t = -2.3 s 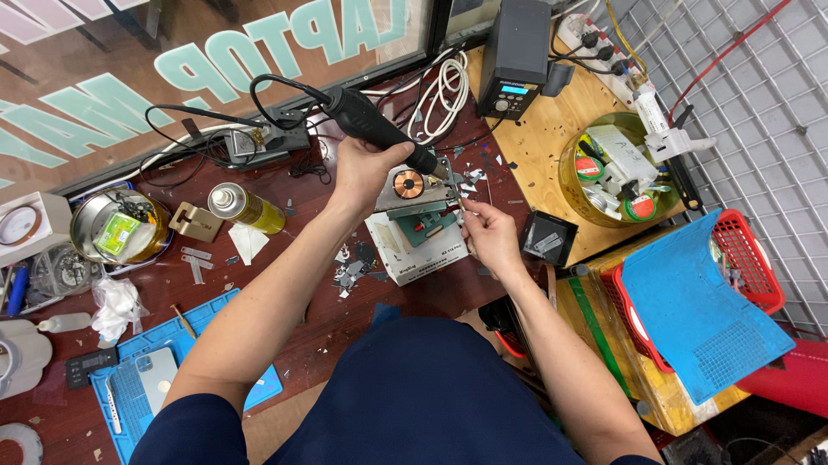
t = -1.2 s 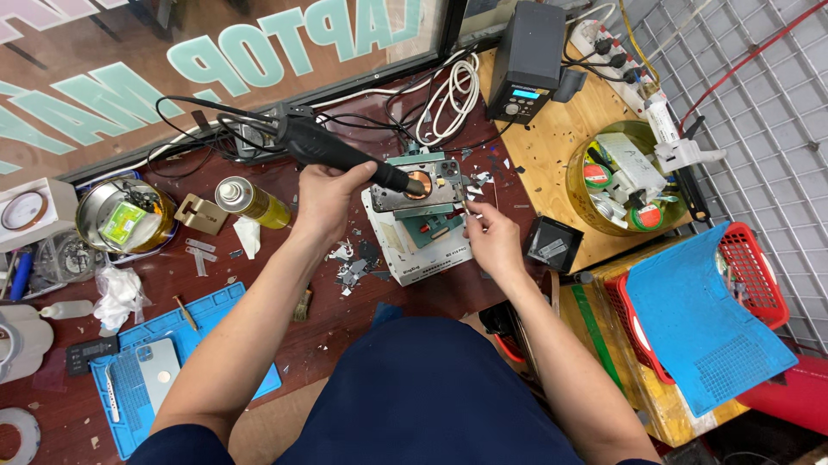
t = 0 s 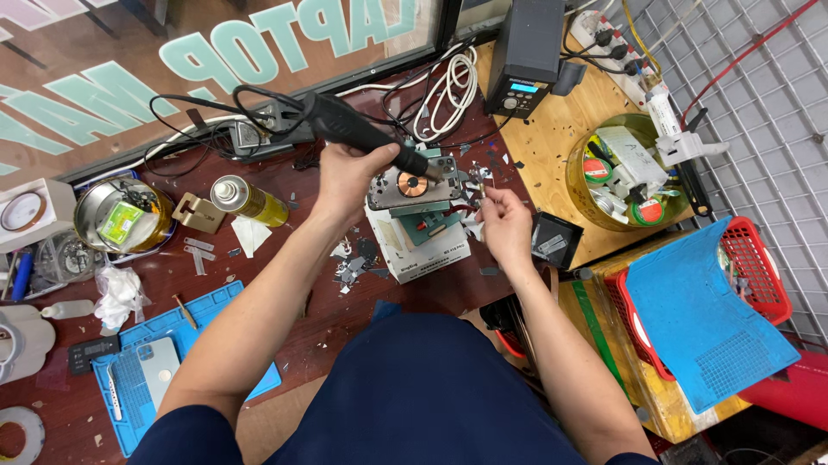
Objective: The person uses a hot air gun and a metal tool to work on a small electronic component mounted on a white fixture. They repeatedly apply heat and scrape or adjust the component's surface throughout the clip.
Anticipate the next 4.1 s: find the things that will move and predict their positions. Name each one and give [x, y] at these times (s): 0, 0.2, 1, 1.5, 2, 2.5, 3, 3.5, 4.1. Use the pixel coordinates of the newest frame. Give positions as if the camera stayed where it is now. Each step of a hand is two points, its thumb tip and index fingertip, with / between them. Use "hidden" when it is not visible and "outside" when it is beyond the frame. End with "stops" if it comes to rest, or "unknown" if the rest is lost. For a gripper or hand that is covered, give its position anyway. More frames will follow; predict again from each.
black hot air gun: [362, 134] [342, 144] [365, 134] [348, 148] [352, 145] [362, 139] [332, 133] [338, 133] [353, 132]
thin metal scraping tool: [475, 189] [459, 194] [462, 195] [465, 195] [453, 201] [454, 199] [445, 198] stops
left hand: [392, 151]/[384, 140] [373, 159]/[365, 150] [398, 150]/[389, 135] [378, 162]/[371, 156] [383, 157]/[374, 146] [391, 151]/[384, 142] [362, 140]/[351, 126] [369, 142]/[357, 127] [382, 142]/[371, 128]
right hand: [479, 203]/[477, 194] [465, 212]/[464, 202] [466, 210]/[461, 203] [466, 215]/[470, 202] [454, 215]/[454, 206] [458, 215]/[458, 208] [447, 209]/[448, 201] stops

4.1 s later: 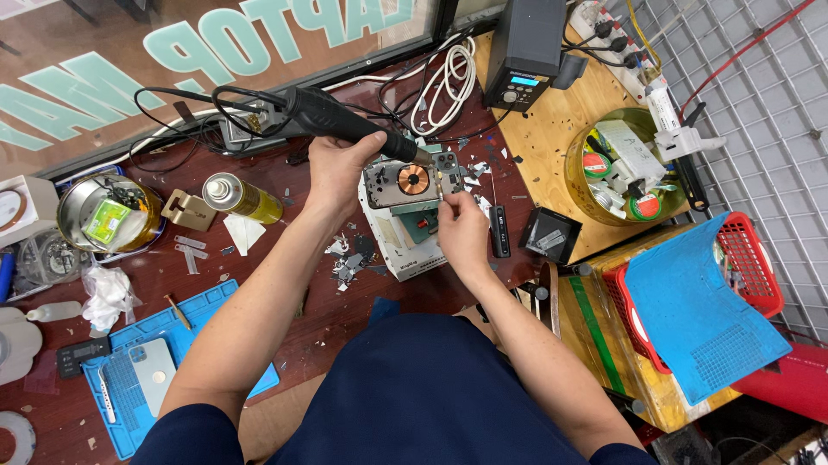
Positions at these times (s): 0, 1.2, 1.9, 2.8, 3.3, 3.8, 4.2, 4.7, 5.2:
black hot air gun: [349, 125] [375, 131] [377, 132] [373, 131] [372, 131] stops
thin metal scraping tool: [441, 190] [462, 195] [461, 196] [457, 195] [460, 194] [459, 193] [461, 190] [461, 187] [454, 188]
left hand: [380, 136]/[367, 122] [407, 145]/[396, 130] [407, 147]/[396, 128] [404, 148]/[392, 130] [404, 149]/[392, 129] [403, 149]/[392, 131] stops
right hand: [443, 202]/[444, 200] [469, 214]/[468, 208] [466, 214]/[468, 209] [460, 212]/[460, 211] [464, 212]/[467, 211] [467, 206]/[469, 207] [469, 203]/[473, 199] [472, 199]/[475, 197] [461, 200]/[462, 198]

